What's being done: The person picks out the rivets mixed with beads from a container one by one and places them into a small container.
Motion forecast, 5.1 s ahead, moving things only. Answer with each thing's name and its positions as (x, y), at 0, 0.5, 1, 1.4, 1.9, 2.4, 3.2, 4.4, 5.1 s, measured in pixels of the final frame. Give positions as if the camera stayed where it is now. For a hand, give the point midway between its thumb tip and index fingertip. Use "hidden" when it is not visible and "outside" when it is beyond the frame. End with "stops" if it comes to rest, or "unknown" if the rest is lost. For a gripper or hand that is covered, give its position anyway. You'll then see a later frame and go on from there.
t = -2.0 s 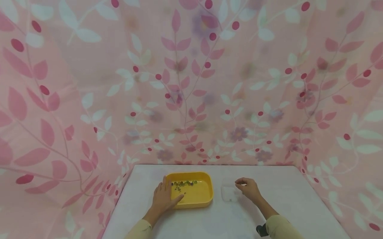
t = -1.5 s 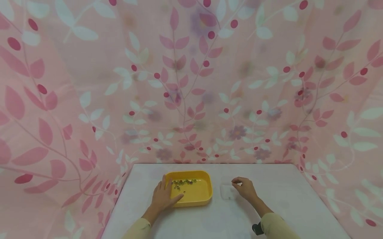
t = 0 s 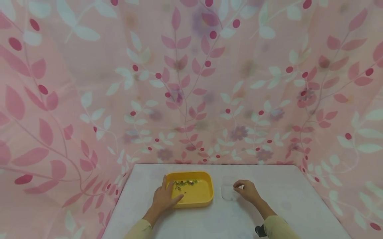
right hand: (233, 189) (233, 189) (232, 188) (233, 188) (234, 188) (235, 180) (243, 178) (230, 177) (215, 178)

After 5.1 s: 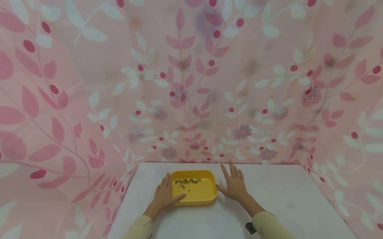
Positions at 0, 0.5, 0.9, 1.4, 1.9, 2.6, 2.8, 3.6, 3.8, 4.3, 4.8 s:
right hand: (218, 177) (210, 177) (204, 179) (202, 179) (197, 180) (193, 181) (191, 181) (189, 182) (190, 183) (188, 189) (188, 190)

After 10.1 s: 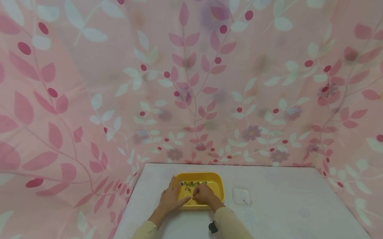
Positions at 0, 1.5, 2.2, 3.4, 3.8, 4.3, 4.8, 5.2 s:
small metal rivet: (193, 197) (194, 191) (198, 187) (202, 186) (201, 185) (208, 181) (211, 182) (217, 181)
right hand: (191, 199) (193, 194) (197, 188) (201, 188) (200, 187) (206, 184) (210, 183) (215, 182)

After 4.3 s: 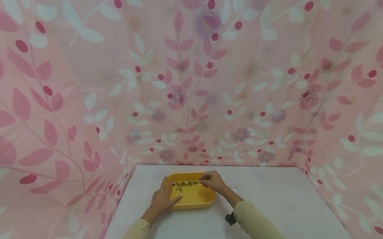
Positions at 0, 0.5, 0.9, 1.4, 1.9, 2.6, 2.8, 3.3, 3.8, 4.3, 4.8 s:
small metal rivet: (200, 181) (202, 182) (208, 180) (216, 178) (225, 181) (228, 184) (231, 184) (233, 186) stops
right hand: (198, 183) (201, 183) (206, 182) (215, 180) (224, 182) (228, 186) (230, 185) (232, 187) stops

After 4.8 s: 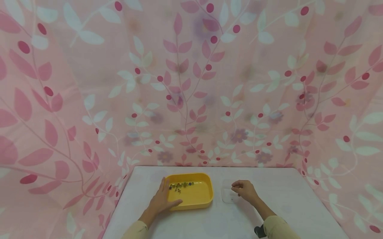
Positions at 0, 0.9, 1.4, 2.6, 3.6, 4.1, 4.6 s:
right hand: (232, 188) (233, 189) (230, 192) (238, 180) (234, 180) (221, 179) (209, 179)

